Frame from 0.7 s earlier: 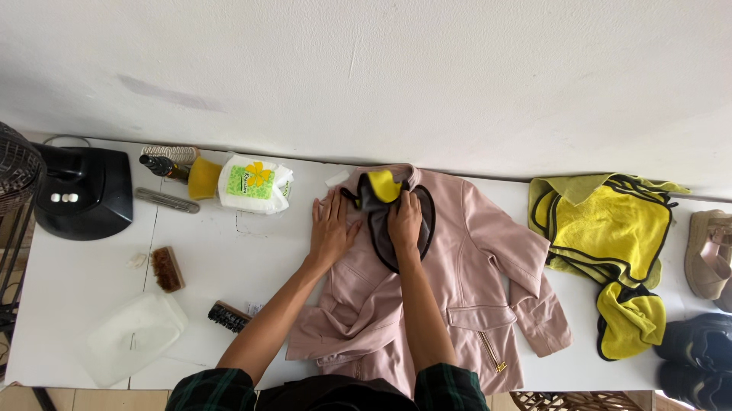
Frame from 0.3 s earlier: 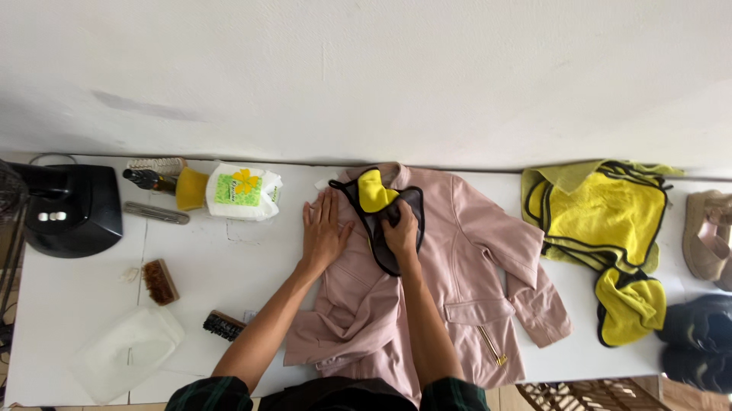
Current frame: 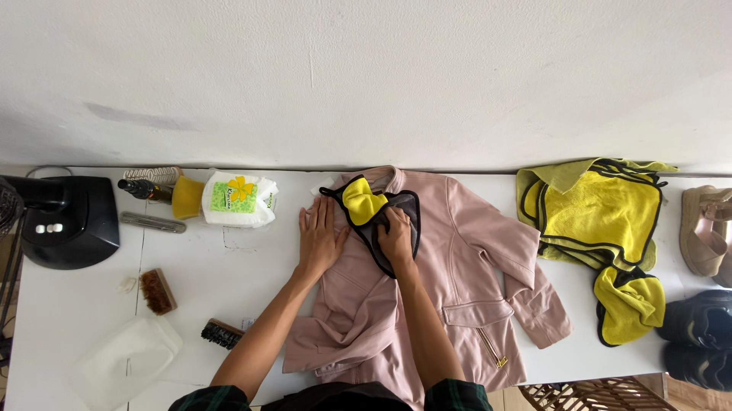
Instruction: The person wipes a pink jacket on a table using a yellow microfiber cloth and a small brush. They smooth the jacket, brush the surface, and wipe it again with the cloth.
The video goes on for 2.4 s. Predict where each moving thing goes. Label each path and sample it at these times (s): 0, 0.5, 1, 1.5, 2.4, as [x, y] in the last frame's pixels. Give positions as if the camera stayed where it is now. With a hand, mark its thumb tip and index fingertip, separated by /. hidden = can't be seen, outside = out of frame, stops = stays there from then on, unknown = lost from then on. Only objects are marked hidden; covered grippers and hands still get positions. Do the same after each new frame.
yellow and grey microfiber cloth: [381, 217] [386, 215] [388, 202] [409, 211] [380, 210]
right hand: [380, 225]/[380, 221] [372, 224]/[387, 200] [378, 205]/[391, 176] [414, 215]/[417, 198] [383, 219]/[380, 184]

